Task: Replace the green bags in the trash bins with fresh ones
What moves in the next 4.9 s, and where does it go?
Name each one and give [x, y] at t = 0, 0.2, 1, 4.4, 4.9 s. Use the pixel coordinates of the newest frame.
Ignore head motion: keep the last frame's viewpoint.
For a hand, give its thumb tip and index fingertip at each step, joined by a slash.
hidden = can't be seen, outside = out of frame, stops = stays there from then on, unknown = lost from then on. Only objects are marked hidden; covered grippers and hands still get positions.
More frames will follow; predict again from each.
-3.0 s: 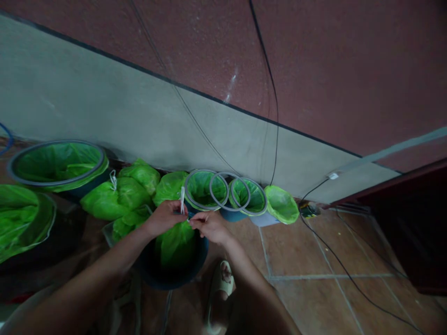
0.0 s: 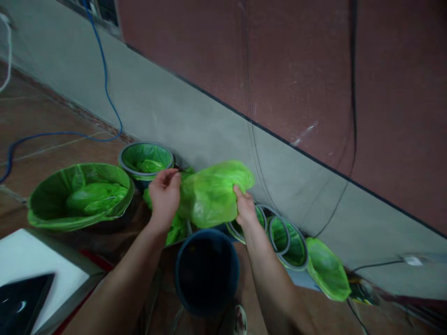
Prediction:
filled green bag with white drawstring: [215, 194] [209, 189] [194, 178] stops
left hand: [183, 174]/[180, 172] [165, 170]/[161, 169] [151, 168]/[150, 167] unknown

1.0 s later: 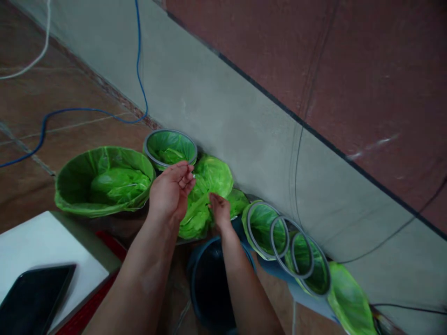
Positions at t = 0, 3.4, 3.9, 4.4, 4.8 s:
fresh empty green trash bag: [196, 218] hidden hidden [171, 185] [240, 256]

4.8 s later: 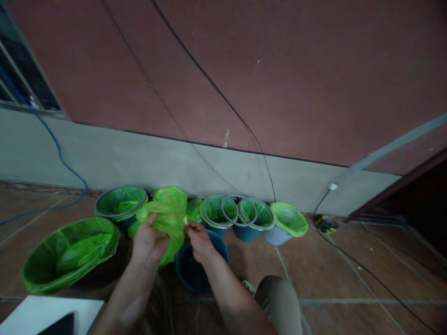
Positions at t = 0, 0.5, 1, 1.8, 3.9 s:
fresh empty green trash bag: [166, 223] [214, 242] [208, 257] [194, 290] [221, 224]
left hand: [158, 213]/[162, 206] [145, 232]/[142, 229] [199, 235]/[188, 217] [180, 243]/[190, 227] [145, 247]/[144, 244]
right hand: [182, 224]/[181, 228] [271, 219]/[265, 223] unknown

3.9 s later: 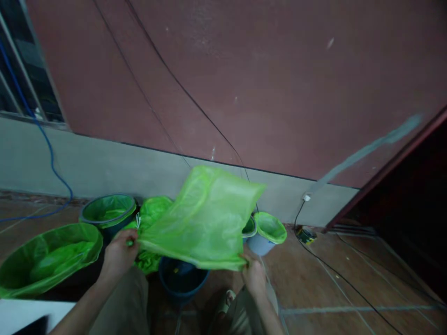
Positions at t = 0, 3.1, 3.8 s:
fresh empty green trash bag: [203, 221] [153, 302] [171, 252]
left hand: [135, 236]/[134, 234] [112, 281]/[113, 270] [123, 242]/[123, 225]

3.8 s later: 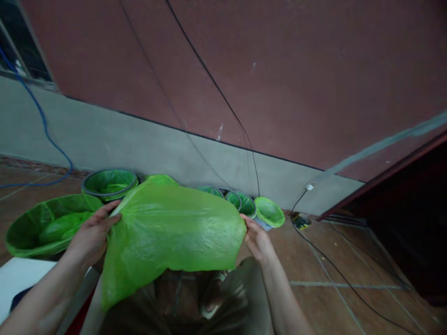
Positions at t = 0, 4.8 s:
fresh empty green trash bag: [175, 231] [190, 244]
left hand: [125, 218]/[124, 200] [178, 225]/[184, 223]
right hand: [245, 222]/[241, 216] [207, 230]/[205, 221]

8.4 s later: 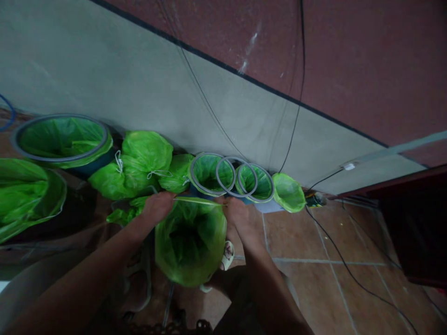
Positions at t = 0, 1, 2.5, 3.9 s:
left hand: [174, 200]/[174, 201] [169, 199]/[169, 202] [189, 206]/[191, 206] [187, 203]/[188, 206]
right hand: [224, 206]/[224, 208] [226, 210]/[224, 214] [201, 206]/[200, 198] [203, 204]/[201, 201]

